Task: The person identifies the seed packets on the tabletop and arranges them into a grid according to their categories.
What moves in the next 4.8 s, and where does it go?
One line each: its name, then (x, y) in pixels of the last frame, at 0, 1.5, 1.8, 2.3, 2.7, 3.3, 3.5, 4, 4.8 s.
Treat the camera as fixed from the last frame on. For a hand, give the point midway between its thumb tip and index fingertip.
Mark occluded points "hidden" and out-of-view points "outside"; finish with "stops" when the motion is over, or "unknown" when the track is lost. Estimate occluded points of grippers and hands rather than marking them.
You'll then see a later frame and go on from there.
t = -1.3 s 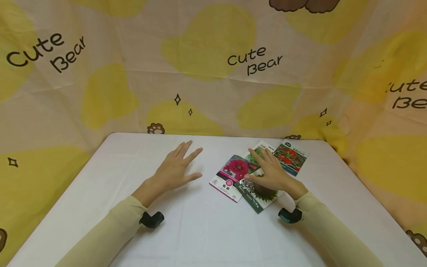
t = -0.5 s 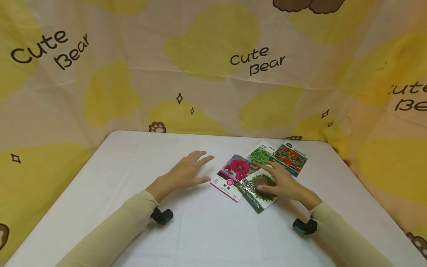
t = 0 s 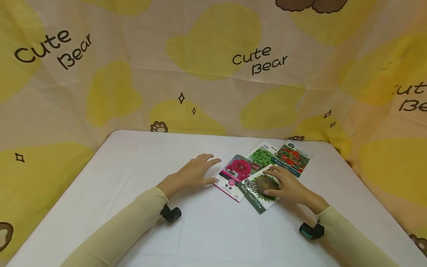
pink flower seed packet: (235, 177) (236, 177) (235, 177) (230, 178) (226, 179) (221, 180) (219, 180) (213, 182) (202, 186)
left hand: (217, 170) (233, 176) (232, 177) unknown

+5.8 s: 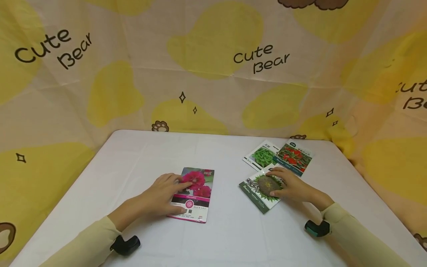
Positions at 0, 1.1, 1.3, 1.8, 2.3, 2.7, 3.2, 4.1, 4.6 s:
pink flower seed packet: (192, 194) (180, 206) (178, 208) (172, 212) (164, 214) stops
left hand: (187, 198) (175, 211) (173, 213) (167, 216) (160, 219) stops

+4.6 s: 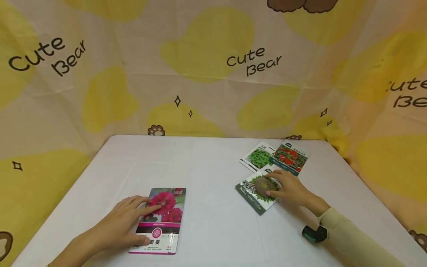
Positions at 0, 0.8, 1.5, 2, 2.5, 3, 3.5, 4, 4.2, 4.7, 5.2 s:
sunflower seed packet: (262, 189) (262, 190) (260, 193) (260, 196) (257, 198) (253, 204) (249, 207) (245, 209) (243, 211) (237, 215) (230, 219)
right hand: (263, 185) (262, 186) (260, 187) (257, 191) (254, 196) (249, 202) (244, 206) (240, 209) (238, 210) (231, 215) (224, 220)

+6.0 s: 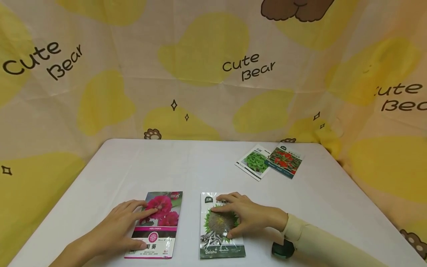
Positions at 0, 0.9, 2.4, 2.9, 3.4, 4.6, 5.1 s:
right hand: (215, 224) (215, 224) (233, 191) (246, 171) (252, 163) stops

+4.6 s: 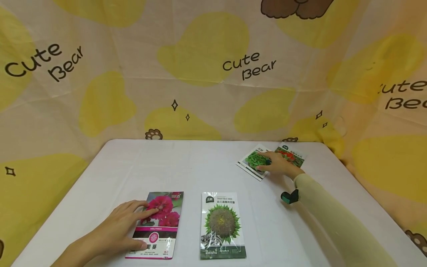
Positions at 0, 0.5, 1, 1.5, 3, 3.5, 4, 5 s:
leafy greens seed packet: (258, 162) (257, 162) (254, 162) (248, 162) (230, 163) (224, 164) (216, 164) (205, 164)
right hand: (255, 161) (254, 161) (251, 161) (244, 162) (227, 163) (221, 164) (213, 165) (201, 166)

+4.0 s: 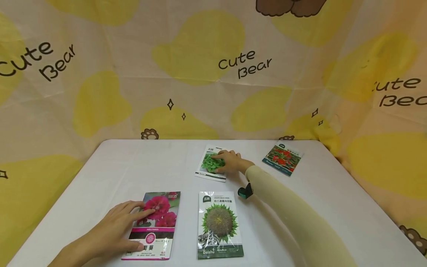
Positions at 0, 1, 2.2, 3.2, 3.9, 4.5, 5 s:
leafy greens seed packet: (213, 163) (201, 164) (183, 163) (176, 163) (171, 163) stops
right hand: (210, 164) (198, 166) (180, 166) (173, 165) (169, 165) stops

